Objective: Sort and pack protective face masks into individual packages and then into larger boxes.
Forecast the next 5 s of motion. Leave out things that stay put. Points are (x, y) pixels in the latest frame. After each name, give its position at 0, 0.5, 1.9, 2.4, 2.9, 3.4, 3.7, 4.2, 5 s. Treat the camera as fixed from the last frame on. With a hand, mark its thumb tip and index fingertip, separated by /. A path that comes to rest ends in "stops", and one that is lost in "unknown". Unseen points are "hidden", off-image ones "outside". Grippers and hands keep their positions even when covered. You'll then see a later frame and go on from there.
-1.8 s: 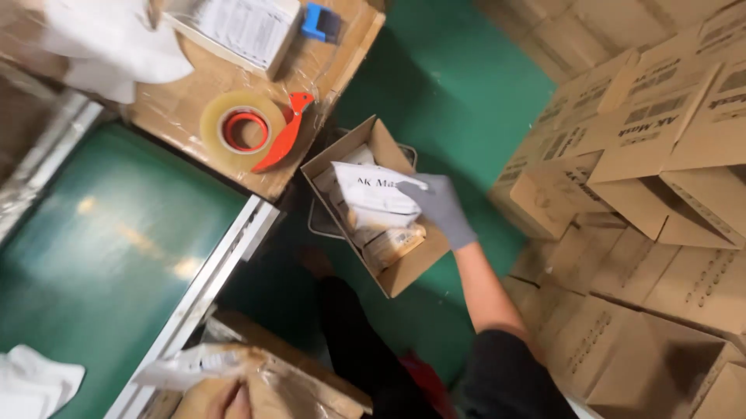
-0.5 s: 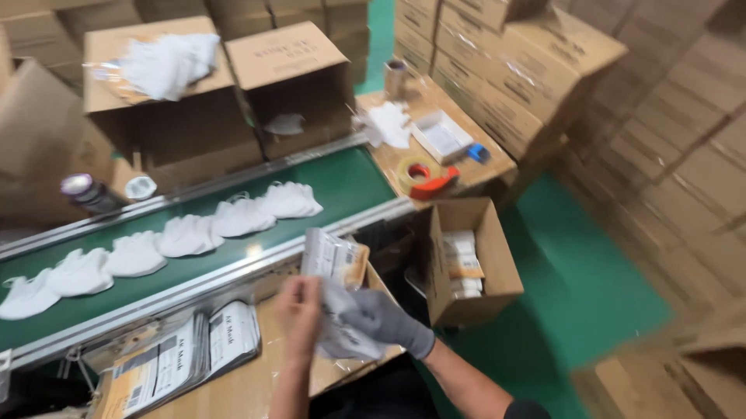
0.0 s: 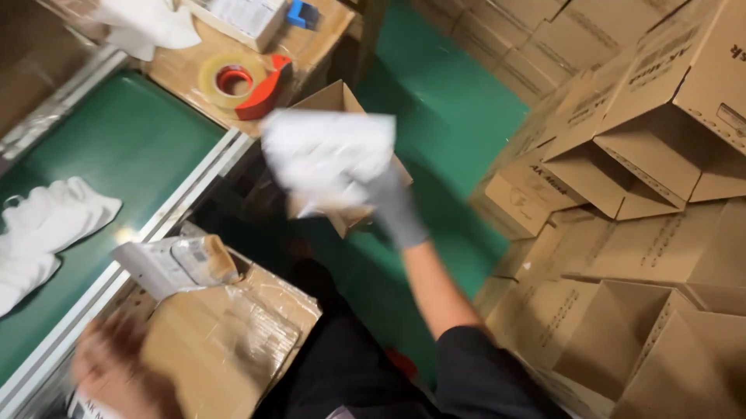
AK Mask pouch: (326, 157) (357, 189) (363, 184) stops
stack of white masks: (68, 213) (68, 213) (82, 221) (27, 319) (24, 283) (4, 381) outside outside outside
left hand: (97, 343)/(102, 329) (134, 394)/(136, 391) (20, 361)/(9, 359) (82, 325)/(80, 327) outside (9, 410)/outside outside outside outside
right hand: (333, 192)/(339, 175) (355, 203)/(367, 191) (84, 255)/(78, 218) (25, 315)/(34, 279) (11, 294)/outside (6, 378)/outside outside (19, 376)/outside outside/(56, 411)

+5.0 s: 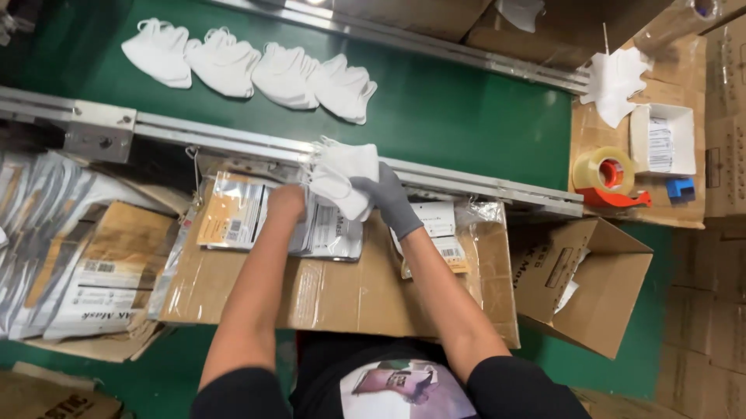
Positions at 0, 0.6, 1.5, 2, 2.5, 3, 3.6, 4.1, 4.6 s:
stack of white masks: (345, 177) (288, 207) hidden hidden hidden hidden hidden hidden hidden
AK Mask pouch: (242, 214) (239, 224) (357, 178) (362, 254) (374, 228) (419, 256) stops
stack of white masks: outside outside outside outside outside outside outside (489, 63) (460, 117)
AK Mask pouch: hidden hidden hidden hidden hidden hidden outside (477, 14) (435, 77)
left hand: (297, 205)/(296, 202) (292, 224)/(285, 212) (358, 217)/(382, 211) (360, 208)/(359, 204) (339, 186)/(341, 193) (356, 118)/(354, 111) outside (443, 36)/outside (425, 65)/(412, 81)
right hand: (357, 180)/(361, 165) (317, 203)/(310, 200) (356, 205)/(367, 185) (394, 229)/(401, 222) (418, 270)/(415, 258) (483, 140)/(503, 122) outside (492, 63)/(498, 22) (471, 116)/(481, 95)

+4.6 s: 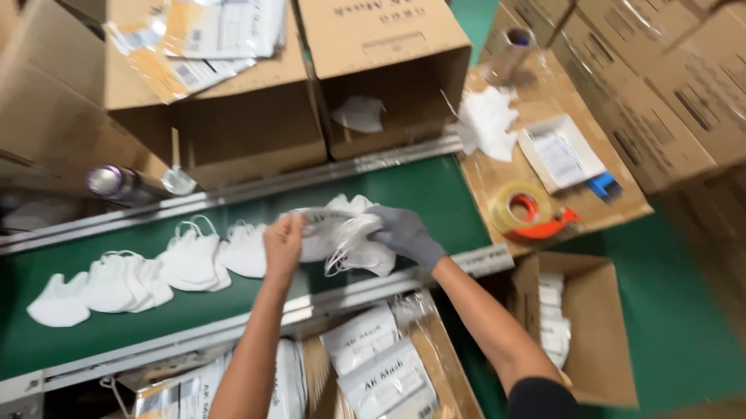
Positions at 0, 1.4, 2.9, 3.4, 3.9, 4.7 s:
stack of white masks: (359, 242) (401, 232) (419, 238) (407, 299) (388, 391) outside
left hand: (303, 215)/(300, 233) (398, 256)/(390, 217) (393, 231)/(392, 223) (390, 303)/(386, 298) (267, 372)/(266, 368) outside/(312, 393)
right hand: (368, 236)/(368, 213) (409, 248)/(416, 199) (426, 254)/(436, 225) (408, 310)/(415, 273) (409, 384)/(398, 356) outside/(309, 381)

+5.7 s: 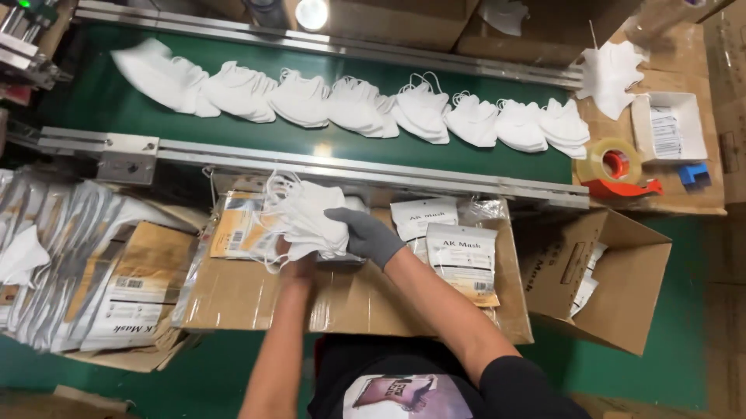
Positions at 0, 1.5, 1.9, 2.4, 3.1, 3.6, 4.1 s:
AK Mask pouch: (251, 228) (370, 251) (396, 257) (421, 241) (412, 234) (405, 230) (405, 230)
stack of white masks: (564, 126) (564, 126) (564, 126) (564, 126) (632, 95) (546, 107) (608, 90)
left hand: (296, 225)/(296, 220) (375, 203)/(372, 201) (401, 202)/(392, 208) (432, 196)/(427, 184) (553, 117)/(552, 112) (466, 140)/(477, 126) (490, 165)/(501, 143)
right hand: (331, 209)/(319, 202) (405, 226)/(411, 217) (415, 254)/(411, 251) (502, 242)/(503, 243) (591, 129)/(599, 121) (514, 130)/(520, 125) (569, 116)/(570, 110)

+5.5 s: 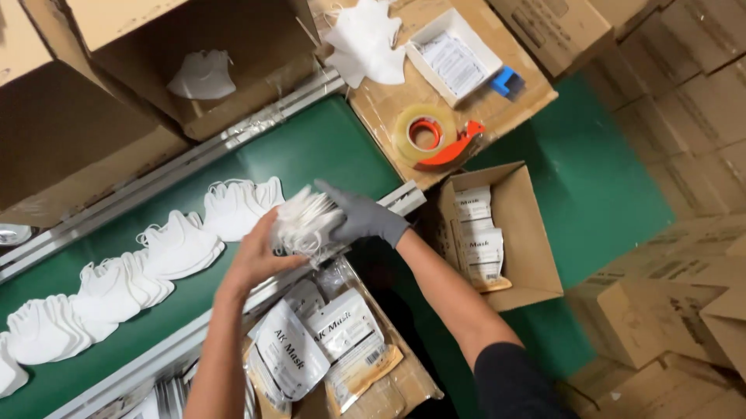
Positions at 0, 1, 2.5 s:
stack of white masks: (307, 222) (326, 223) (349, 170)
left hand: (305, 257)/(287, 206) (335, 246)/(325, 223) (289, 282)/(263, 266)
right hand: (329, 236)/(320, 177) (343, 241)/(347, 190) (352, 201)/(350, 184)

